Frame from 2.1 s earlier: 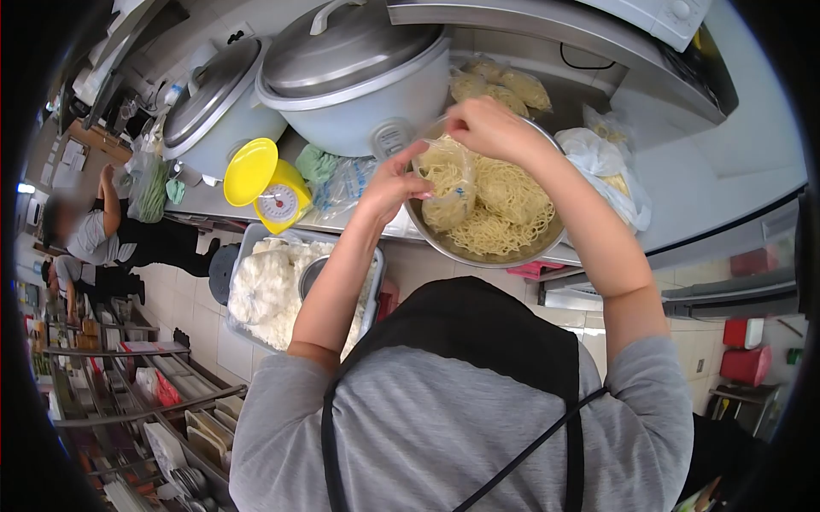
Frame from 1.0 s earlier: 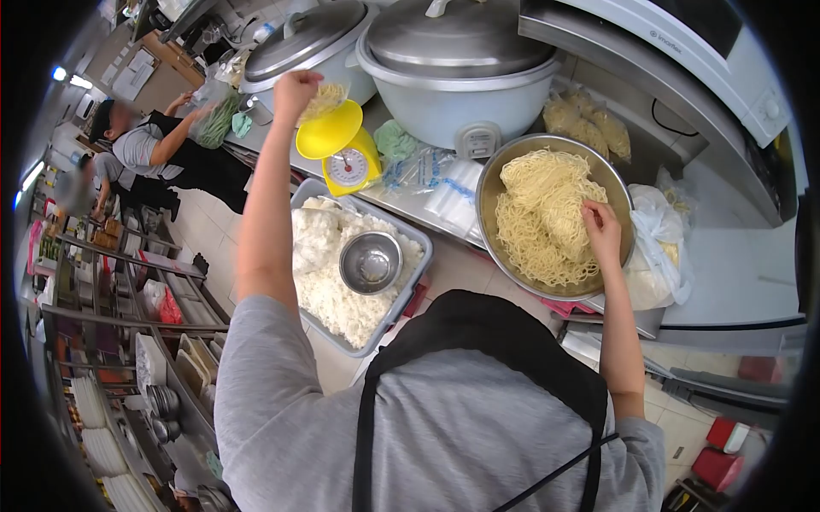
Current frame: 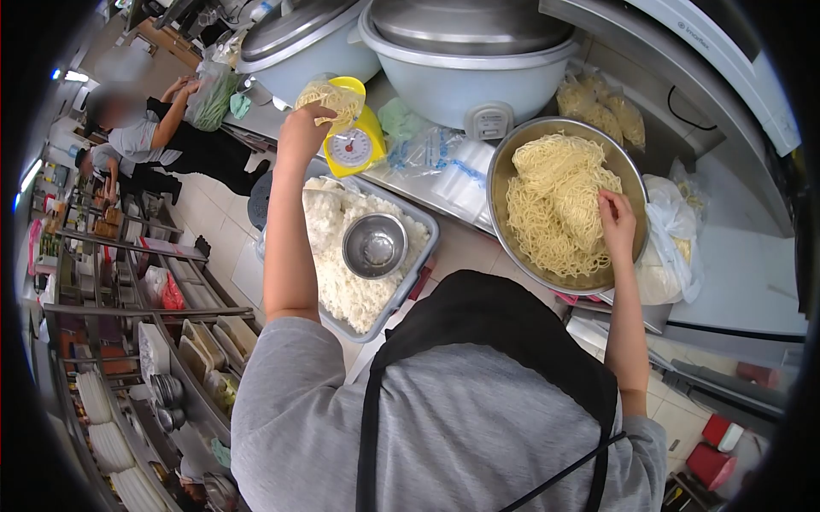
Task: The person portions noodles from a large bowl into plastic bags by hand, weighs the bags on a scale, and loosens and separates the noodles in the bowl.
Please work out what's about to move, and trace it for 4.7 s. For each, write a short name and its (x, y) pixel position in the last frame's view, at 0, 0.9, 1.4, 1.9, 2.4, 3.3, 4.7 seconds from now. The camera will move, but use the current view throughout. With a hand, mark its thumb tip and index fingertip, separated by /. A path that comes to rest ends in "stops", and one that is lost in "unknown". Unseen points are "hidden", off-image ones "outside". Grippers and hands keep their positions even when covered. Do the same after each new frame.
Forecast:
clear plastic bag for noodles: (331, 104) (322, 110) (300, 121) (310, 112) (308, 120) (314, 123) (519, 192)
few noodle strands: hidden hidden hidden (342, 112) (346, 96) (619, 151) hidden
left hand: (325, 124)/(329, 112) (320, 118)/(333, 100) (283, 113)/(288, 103) (282, 116)/(285, 109) (288, 110)/(289, 105) (297, 99)/(296, 92) (498, 173)/(513, 143)
right hand: (603, 199)/(603, 193) (603, 196)/(603, 189) (380, 126)/(382, 119) (345, 111)/(350, 106) (357, 70)/(358, 72) (643, 125)/(637, 112) (514, 195)/(518, 187)

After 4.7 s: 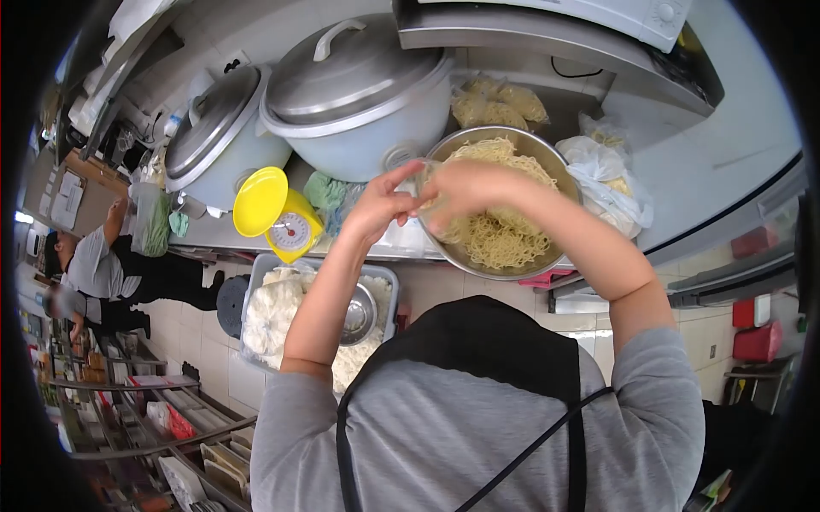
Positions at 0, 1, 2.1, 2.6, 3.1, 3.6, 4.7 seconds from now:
clear plastic bag for noodles: hidden hidden (400, 204) (373, 203) (374, 209) (346, 234) (466, 166)
left hand: (418, 203)/(421, 172) (511, 52)/(508, 44) (414, 223)/(406, 212) (369, 212)/(369, 210) (362, 211)/(361, 205) (263, 233)/(275, 222) (461, 178)/(453, 178)
right hand: (437, 215)/(439, 207) (613, 190)/(607, 187) (479, 231)/(462, 220) (486, 259)/(463, 231) (401, 216)/(397, 209) (382, 201)/(380, 199) (485, 136)/(498, 139)

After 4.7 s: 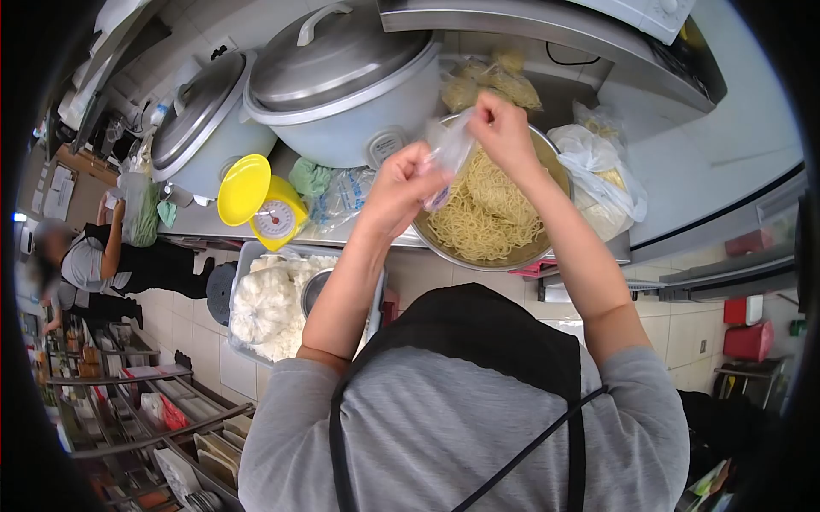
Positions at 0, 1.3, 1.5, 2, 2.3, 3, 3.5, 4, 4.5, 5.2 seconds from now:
clear plastic bag for noodles: (448, 154) (400, 164) (395, 163) (399, 167) (400, 166) (430, 132) (490, 104) (497, 121) (473, 136) (463, 151)
handful of loose yellow noodles: hidden hidden hidden (474, 241) (464, 234) (535, 52) (480, 164) (504, 114) (479, 139) (462, 155)
left hand: (441, 167)/(433, 167) (383, 176)/(384, 169) (378, 173)/(376, 167) (380, 176)/(378, 171) (382, 174)/(381, 169) (407, 132)/(413, 114) (476, 93)/(485, 85) (480, 112)/(490, 98) (451, 100)/(457, 92) (441, 127)/(451, 113)
right hand: (470, 122)/(485, 126) (480, 174)/(479, 147) (488, 170)/(478, 152) (487, 253)/(457, 230) (480, 244)/(456, 222) (566, 74)/(536, 24) (491, 173)/(470, 141) (488, 114)/(485, 104) (456, 132)/(453, 124) (487, 140)/(480, 115)

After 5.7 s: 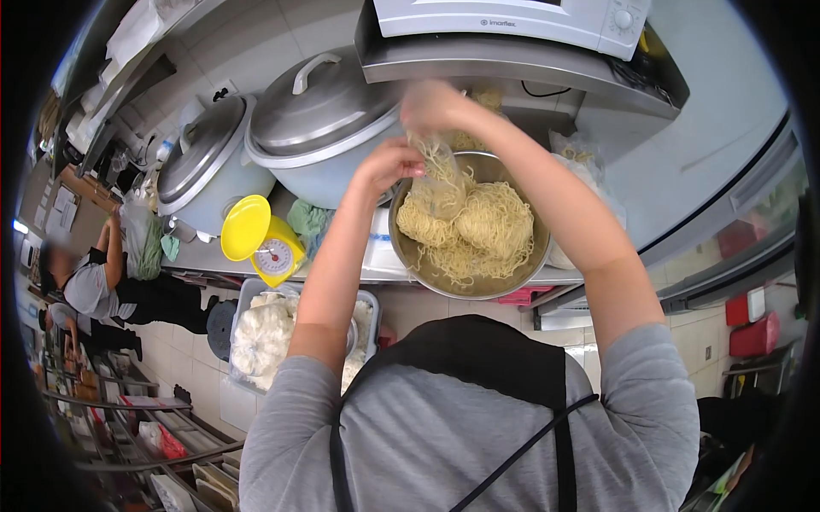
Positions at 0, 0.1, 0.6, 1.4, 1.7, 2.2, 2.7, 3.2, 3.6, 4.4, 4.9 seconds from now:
clear plastic bag for noodles: (438, 186) (438, 186) (441, 184) (232, 200) (233, 219) (238, 231) (244, 235) (255, 236) (240, 222) hidden hidden
handful of loose yellow noodles: (438, 189) (438, 190) (441, 187) (232, 204) (234, 220) (238, 231) (244, 235) (257, 236) (240, 222) hidden hidden
left hand: (421, 156)/(430, 144) (415, 157)/(424, 145) (422, 151)/(428, 136) (212, 165)/(213, 154) (232, 219)/(231, 207) (249, 238)/(247, 226) (252, 258)/(252, 247) (259, 266)/(260, 243) (205, 208)/(211, 206) (479, 59)/(478, 57) (487, 115)/(484, 110)
right hand: (414, 123)/(406, 120) (422, 143)/(410, 142) (461, 140)/(448, 126) (481, 208)/(481, 193) (481, 209)/(481, 194) (482, 209)/(480, 193) (483, 209)/(482, 194) (484, 210)/(483, 194) (486, 208)/(486, 193) (520, 223)/(520, 216) (491, 248)/(480, 198)

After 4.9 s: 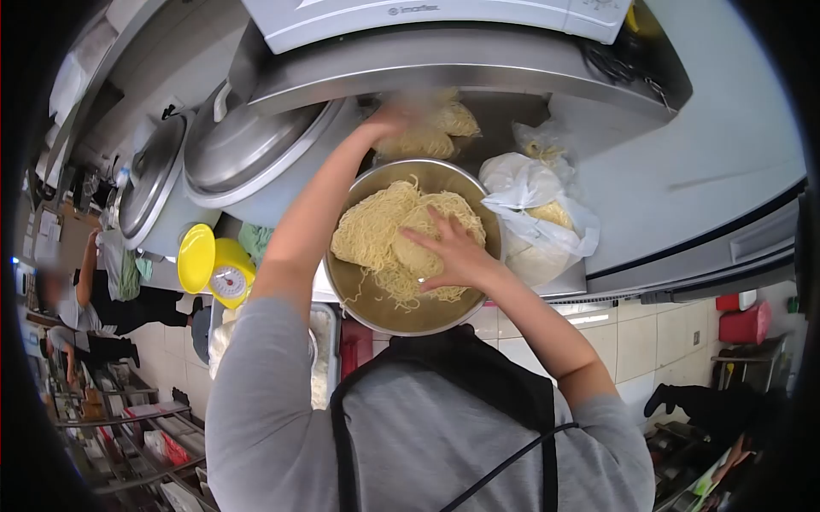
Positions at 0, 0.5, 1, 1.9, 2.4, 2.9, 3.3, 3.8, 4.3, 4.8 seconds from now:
bundle of yellow noodles: (438, 237) (444, 220) (435, 242) (427, 231) (422, 232) (422, 189) (429, 239) (435, 229) (417, 217) (435, 239)
left hand: (425, 119)/(424, 110) (265, 268)/(275, 259) (331, 255)/(318, 237) (323, 241)/(332, 241) (325, 239)/(331, 241) stops
right hand: (425, 283)/(408, 231) (433, 215)/(424, 194) (427, 242)/(420, 223) (424, 243)/(427, 217) (401, 249)/(384, 222) (369, 173)/(395, 131) (453, 271)/(442, 234) (416, 204)/(417, 170) (389, 173)/(364, 149) (418, 265)/(404, 242)

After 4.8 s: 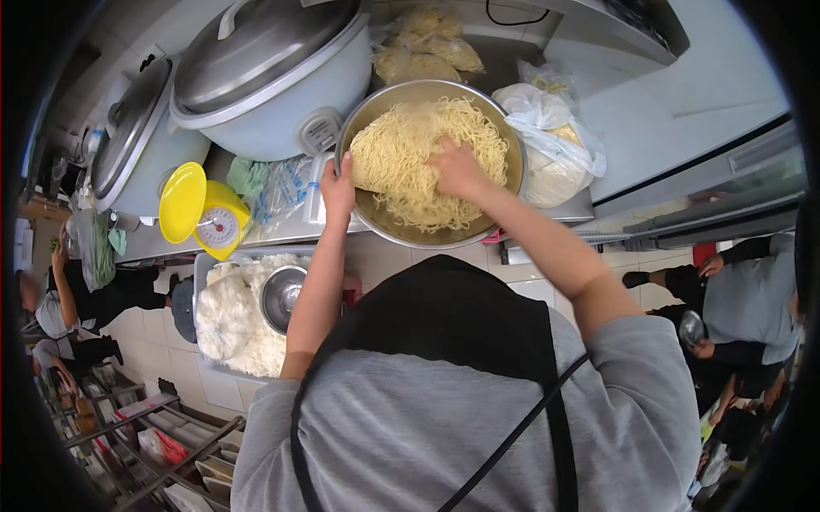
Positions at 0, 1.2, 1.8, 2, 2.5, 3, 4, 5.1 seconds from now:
bundle of yellow noodles: (448, 164) (452, 163) (471, 116) (458, 105) (450, 110) (449, 163) stops
right hand: (443, 181)/(428, 158) (429, 181)/(414, 161) (440, 21)/(463, 36) (443, 40)/(447, 28) (471, 62)/(446, 47) (441, 153)/(430, 141) (447, 172)/(431, 142) (453, 135)/(433, 99)

